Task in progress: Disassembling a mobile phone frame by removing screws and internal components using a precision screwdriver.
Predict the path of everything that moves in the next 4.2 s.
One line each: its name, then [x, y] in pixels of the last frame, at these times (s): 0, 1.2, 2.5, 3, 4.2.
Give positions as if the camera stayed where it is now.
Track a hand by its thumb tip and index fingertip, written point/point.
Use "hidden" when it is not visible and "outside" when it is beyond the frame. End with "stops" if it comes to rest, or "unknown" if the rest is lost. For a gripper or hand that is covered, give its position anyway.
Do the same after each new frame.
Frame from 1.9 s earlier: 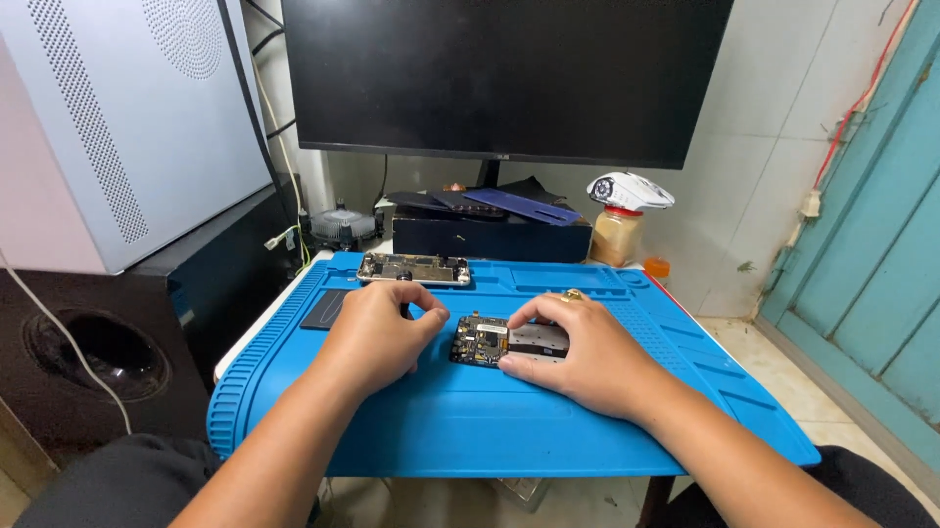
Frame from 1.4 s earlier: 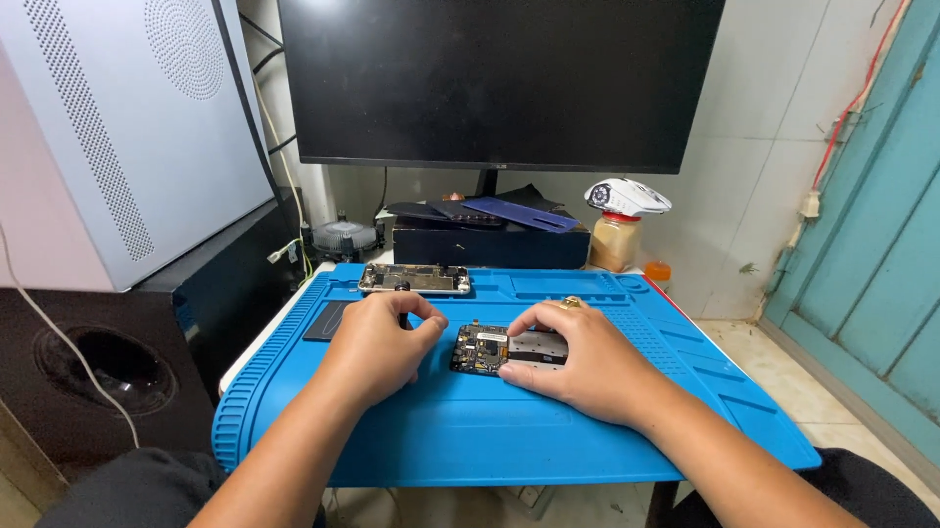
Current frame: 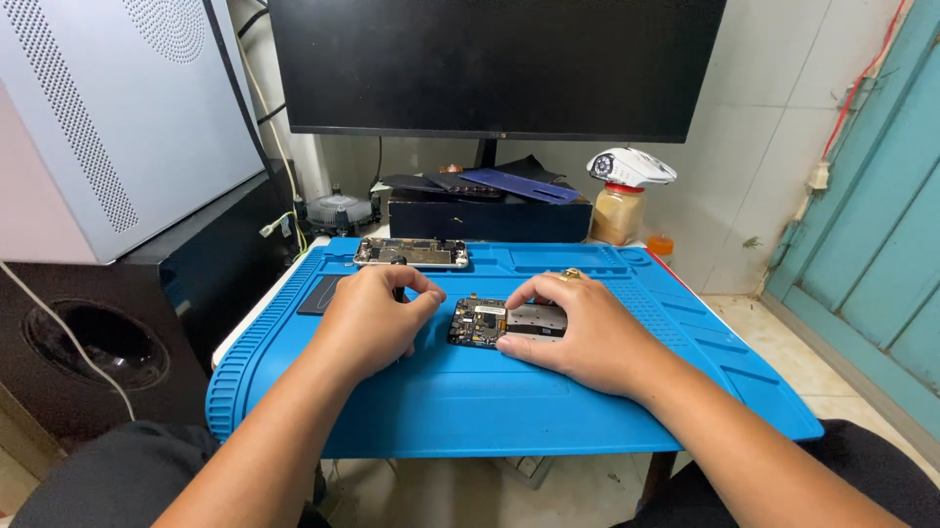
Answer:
black precision screwdriver: [399, 290] [403, 290] [411, 298] [415, 296] [366, 243]
left hand: [428, 299]/[434, 298] [431, 289]/[437, 290] [446, 325]/[448, 322] [444, 321]/[448, 320] [371, 245]/[405, 214]

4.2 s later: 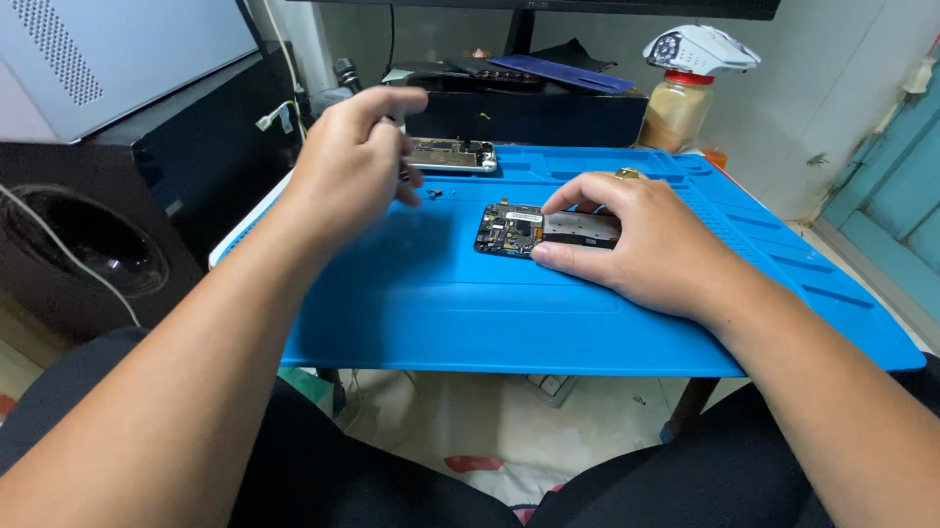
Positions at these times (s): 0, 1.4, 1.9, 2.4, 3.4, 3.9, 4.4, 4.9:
black precision screwdriver: [379, 129] [436, 148] [431, 148] [427, 141] [429, 142] [429, 141] [425, 140] [439, 150]
opened phone frame with circuit board: [566, 236] [562, 239] [566, 244] [569, 244] [568, 244] [569, 245] [562, 237] [568, 263]
left hand: [386, 130]/[426, 95] [457, 139]/[425, 74] [453, 141]/[419, 78] [448, 132]/[410, 69] [452, 133]/[412, 67] [450, 132]/[410, 68] [447, 129]/[408, 66] [464, 135]/[423, 111]
right hand: [539, 252]/[543, 219] [542, 237]/[532, 222] [529, 237]/[524, 234] [533, 236]/[527, 226] [537, 242]/[530, 220] [535, 237]/[533, 221] [541, 262]/[532, 214] [500, 237]/[555, 201]

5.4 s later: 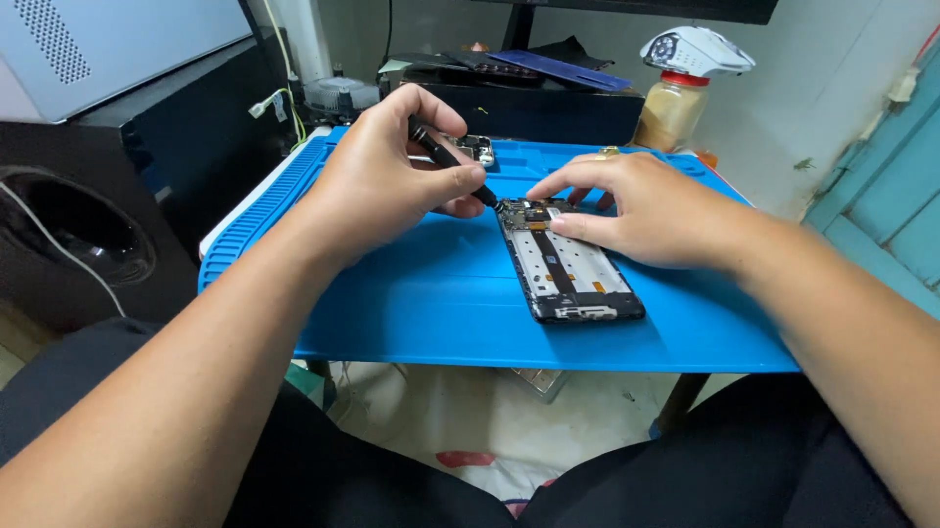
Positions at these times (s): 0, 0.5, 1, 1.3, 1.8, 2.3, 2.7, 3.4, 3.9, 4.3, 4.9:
black precision screwdriver: [452, 164] [457, 169] [452, 199] [462, 205] [466, 201] [417, 151] [421, 169] [442, 168] [449, 163] [433, 162] [431, 159]
left hand: [481, 173]/[460, 137] [486, 178]/[469, 151] [478, 205]/[469, 182] [484, 203]/[479, 189] [482, 190]/[478, 183] [406, 94]/[404, 81] [417, 107]/[415, 99] [462, 142]/[448, 82] [472, 150]/[461, 77] [450, 131]/[438, 73] [450, 131]/[436, 76]
right hand: [551, 224]/[528, 200] [554, 222]/[539, 204] [554, 223]/[539, 205] [557, 228]/[541, 205] [550, 224]/[530, 206] [552, 216]/[520, 207] [550, 237]/[522, 222] [588, 213]/[569, 213] [594, 211]/[574, 210] [648, 186]/[631, 166] [660, 180]/[643, 158]

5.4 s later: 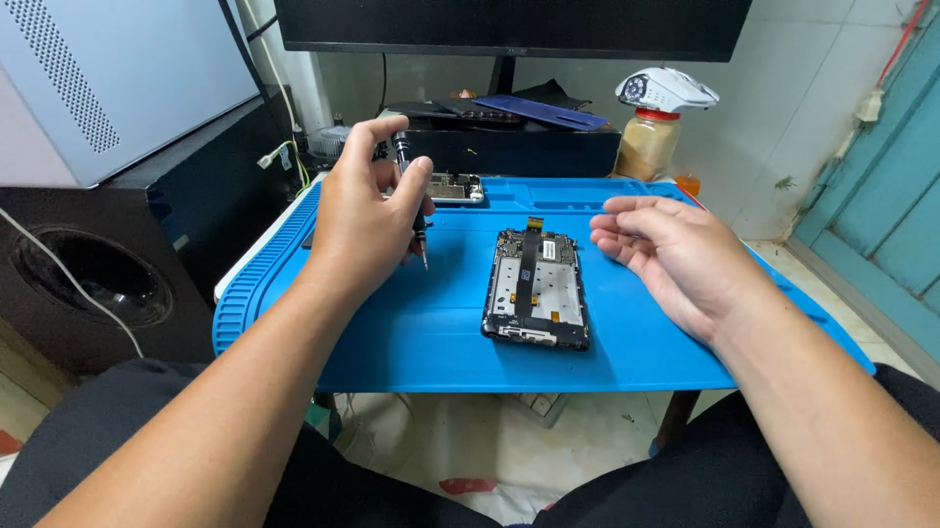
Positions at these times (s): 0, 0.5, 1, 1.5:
black precision screwdriver: [411, 197] [407, 189] [446, 182] [452, 174]
opened phone frame with circuit board: [536, 289] [536, 289] [529, 281] [524, 262]
left hand: [425, 163]/[407, 121] [417, 160]/[395, 118] [462, 197]/[466, 119] [477, 182]/[460, 100]
right hand: [623, 214]/[607, 200] [586, 217]/[583, 213] [484, 298]/[502, 214] [539, 292]/[523, 236]

